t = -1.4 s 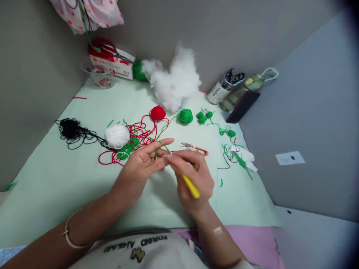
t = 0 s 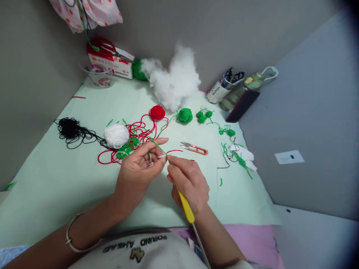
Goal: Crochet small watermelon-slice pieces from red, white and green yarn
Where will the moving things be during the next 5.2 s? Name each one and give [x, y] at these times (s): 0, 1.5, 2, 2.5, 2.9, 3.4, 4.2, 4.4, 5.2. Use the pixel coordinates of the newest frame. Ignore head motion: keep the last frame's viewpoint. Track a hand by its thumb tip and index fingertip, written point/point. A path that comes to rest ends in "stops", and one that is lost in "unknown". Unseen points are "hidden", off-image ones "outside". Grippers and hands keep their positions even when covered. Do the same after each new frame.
yellow-handled crochet hook: [186, 207] [210, 155] [210, 169] [212, 161] [213, 166] [212, 153] [208, 164] [190, 184] [207, 174]
small crocheted watermelon piece: [165, 157] [170, 157] [166, 157] [169, 159] [167, 156] [170, 160] [173, 161] [170, 163] [169, 158]
left hand: [167, 158]/[168, 142] [173, 154]/[175, 143] [171, 155]/[171, 142] [170, 155]/[174, 143] [170, 154]/[174, 146] [172, 156]/[175, 148] [175, 158]/[177, 145] [175, 156]/[177, 147] [175, 158]/[173, 143]
right hand: [170, 173]/[163, 166] [189, 151]/[181, 151] [185, 163]/[177, 159] [192, 157]/[181, 156] [187, 159]/[180, 155] [196, 152]/[187, 154] [186, 157]/[177, 156] [181, 163]/[172, 157] [183, 165]/[174, 158]

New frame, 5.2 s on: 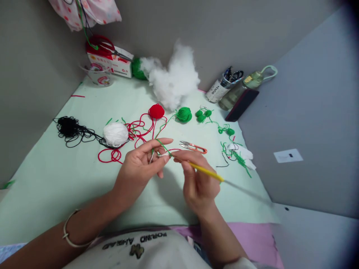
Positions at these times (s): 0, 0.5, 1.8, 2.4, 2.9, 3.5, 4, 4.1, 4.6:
yellow-handled crochet hook: [205, 171] [205, 160] [215, 162] [215, 152] [219, 155] [246, 186] [267, 189] [270, 188] [236, 180]
small crocheted watermelon piece: [168, 156] [172, 158] [167, 156] [169, 156] [194, 163] [237, 203] [259, 199] [262, 196] [223, 191]
loose bundle of green yarn: [124, 155] [124, 155] [124, 155] [124, 155] [124, 155] [183, 186] [190, 169] [174, 153] [174, 173]
left hand: [174, 156]/[172, 141] [174, 155]/[177, 145] [170, 155]/[175, 145] [173, 155]/[175, 147] [159, 166]/[165, 164] [178, 178]/[183, 177] [123, 136]/[124, 139] [98, 121]/[99, 124] [129, 135]/[133, 124]
right hand: [182, 163]/[173, 155] [186, 155]/[177, 153] [190, 157]/[180, 155] [194, 152]/[185, 151] [202, 154]/[200, 153] [240, 189]/[229, 184] [260, 191]/[256, 185] [261, 188]/[259, 182] [226, 180]/[221, 178]

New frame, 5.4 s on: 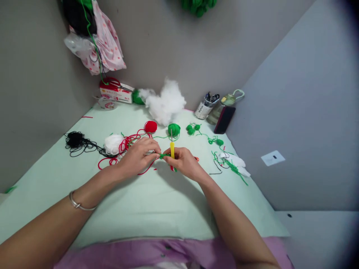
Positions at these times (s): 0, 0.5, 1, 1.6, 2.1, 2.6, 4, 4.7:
yellow-handled crochet hook: [172, 149] [180, 145] [188, 144] [183, 146] [176, 155] [185, 147] [190, 146] [200, 148]
small crocheted watermelon piece: [173, 168] [174, 163] [180, 160] [177, 166] [170, 172] [179, 165] [183, 163] [196, 164]
loose bundle of green yarn: [163, 156] [149, 144] [154, 152] [152, 149] [158, 156] [143, 146] [137, 149] hidden
left hand: [159, 155]/[160, 158] [148, 140]/[145, 140] [151, 150]/[145, 151] [153, 146]/[147, 147] [160, 154]/[155, 156] [141, 141]/[135, 143] [137, 139]/[129, 145] [117, 131]/[117, 114]
right hand: [164, 160]/[163, 161] [165, 150]/[165, 147] [172, 145]/[173, 147] [166, 149]/[166, 148] [162, 157]/[161, 158] [171, 149]/[170, 149] [174, 150]/[177, 153] [189, 148]/[183, 151]

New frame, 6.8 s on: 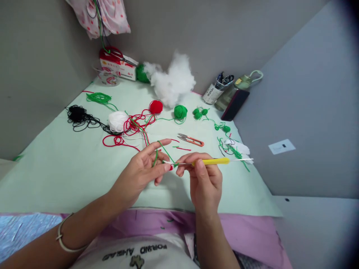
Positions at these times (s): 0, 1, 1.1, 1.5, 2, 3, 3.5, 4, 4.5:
yellow-handled crochet hook: [213, 161] [190, 191] [216, 173] [210, 161] [193, 196] [194, 191] [204, 173] [209, 165] [216, 172]
small crocheted watermelon piece: [171, 167] [169, 166] [167, 160] [173, 164] stops
left hand: [175, 164]/[172, 142] [174, 160]/[175, 146] [172, 157]/[175, 147] [175, 159]/[178, 149] [173, 164]/[171, 147] [175, 164]/[172, 145] [175, 161]/[176, 145] [176, 159]/[179, 149] [172, 162]/[173, 148]
right hand: [197, 159]/[187, 163] [178, 169]/[171, 161] [187, 164]/[179, 161] [191, 157]/[184, 159] [176, 173]/[167, 166] [177, 171]/[168, 165] [179, 164]/[171, 160] [187, 159]/[179, 160] [189, 166]/[179, 165]

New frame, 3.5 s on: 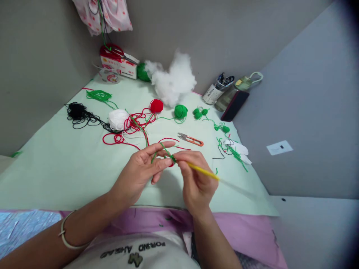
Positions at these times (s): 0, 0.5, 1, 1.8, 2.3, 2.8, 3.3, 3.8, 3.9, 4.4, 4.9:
yellow-handled crochet hook: [204, 171] [209, 163] [216, 171] [187, 187] [211, 159] [201, 187] [207, 165] [211, 161] [207, 162] [214, 162] [181, 199]
right hand: [179, 162]/[171, 158] [188, 157]/[179, 158] [189, 164]/[179, 163] [177, 164]/[169, 159] [190, 156]/[182, 156] [177, 169]/[168, 165] [185, 159]/[176, 158] [191, 155]/[182, 157] [187, 156]/[179, 157] [192, 160]/[182, 162] [170, 170]/[162, 165]

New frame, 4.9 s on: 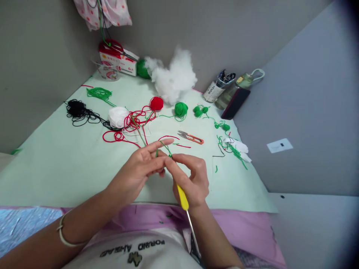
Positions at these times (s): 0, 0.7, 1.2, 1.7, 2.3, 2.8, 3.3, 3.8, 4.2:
yellow-handled crochet hook: [182, 197] [208, 165] [211, 153] [206, 163] [220, 162] [204, 175] [220, 157] [215, 167] [195, 183]
left hand: [172, 157]/[174, 143] [177, 158]/[175, 139] [176, 164]/[181, 148] [178, 156]/[176, 141] [175, 154]/[177, 142] [177, 153]/[178, 144] [178, 154]/[179, 142] [178, 152]/[180, 148] [183, 161]/[180, 139]
right hand: [171, 168]/[163, 162] [186, 158]/[178, 158] [199, 151]/[190, 157] [183, 158]/[174, 155] [193, 156]/[187, 154] [185, 159]/[179, 153] [199, 152]/[190, 153] [191, 158]/[186, 153] [184, 160]/[179, 155]

